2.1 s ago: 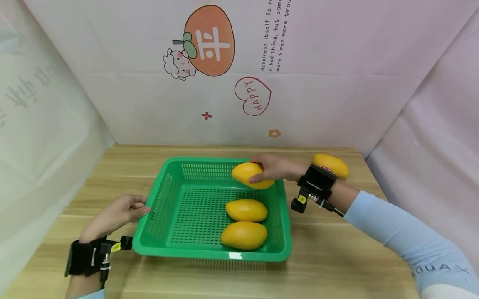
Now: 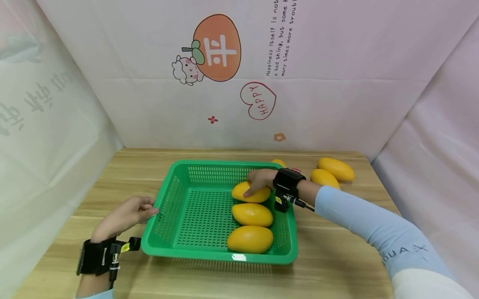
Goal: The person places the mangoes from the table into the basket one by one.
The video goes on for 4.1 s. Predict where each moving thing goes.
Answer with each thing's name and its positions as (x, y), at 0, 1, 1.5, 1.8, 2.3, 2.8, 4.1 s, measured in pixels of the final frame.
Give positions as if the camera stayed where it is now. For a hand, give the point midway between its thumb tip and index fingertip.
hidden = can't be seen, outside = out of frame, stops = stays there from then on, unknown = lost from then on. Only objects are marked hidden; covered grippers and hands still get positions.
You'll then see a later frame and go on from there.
right hand: (251, 191) (249, 185) (250, 181) (254, 179) (269, 164) (284, 154) (280, 171)

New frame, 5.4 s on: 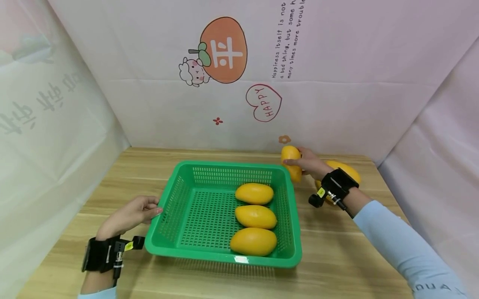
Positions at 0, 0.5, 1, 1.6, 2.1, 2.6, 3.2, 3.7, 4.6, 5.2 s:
yellow mango: (292, 164) (294, 161) (297, 161) (286, 162) (275, 167) (261, 175) (248, 184) (240, 191) (228, 201) (219, 212)
right hand: (292, 156) (294, 152) (297, 151) (288, 153) (274, 159) (258, 168) (244, 179) (237, 186) (224, 197) (214, 210)

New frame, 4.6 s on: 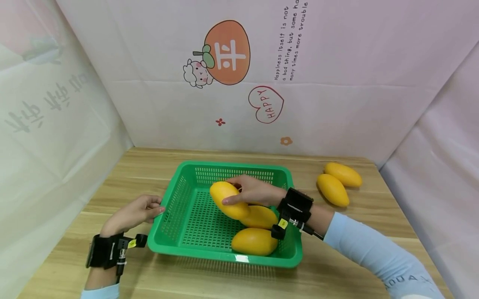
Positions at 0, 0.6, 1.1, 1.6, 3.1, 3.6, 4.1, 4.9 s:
yellow mango: (230, 200) (221, 211) (214, 220) (209, 228) (211, 235) stops
right hand: (226, 197) (215, 209) (207, 217) (202, 225) (208, 226) (214, 218) (227, 204) (255, 185)

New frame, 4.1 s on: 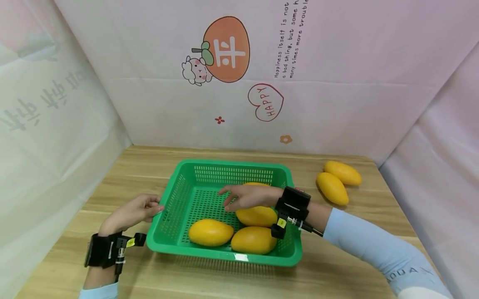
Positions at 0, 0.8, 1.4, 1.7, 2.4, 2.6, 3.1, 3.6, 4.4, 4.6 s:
right hand: (226, 203) (255, 184) (289, 174) (307, 169) (329, 169) (332, 174) (332, 178) (326, 184) (330, 179) (328, 178)

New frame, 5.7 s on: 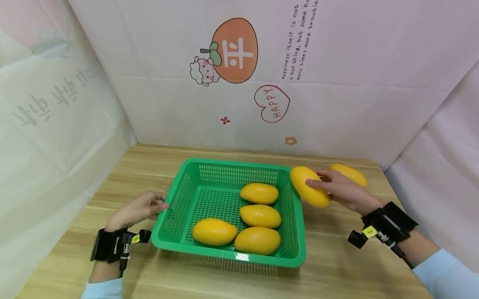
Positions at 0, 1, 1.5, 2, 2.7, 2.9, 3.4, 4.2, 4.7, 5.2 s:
yellow mango: (310, 187) (286, 191) (271, 191) (261, 191) (246, 190) (244, 191) (234, 192) (222, 201) (219, 203) (219, 206)
right hand: (311, 178) (285, 183) (270, 184) (260, 184) (246, 184) (242, 186) (232, 188) (219, 198) (215, 200) (215, 206)

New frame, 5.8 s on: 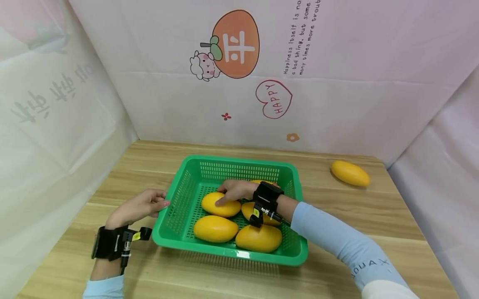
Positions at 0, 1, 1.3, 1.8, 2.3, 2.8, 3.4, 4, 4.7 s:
right hand: (219, 201) (229, 190) (238, 185) (262, 175) (301, 163) (328, 159) (344, 159) (354, 161) (354, 166)

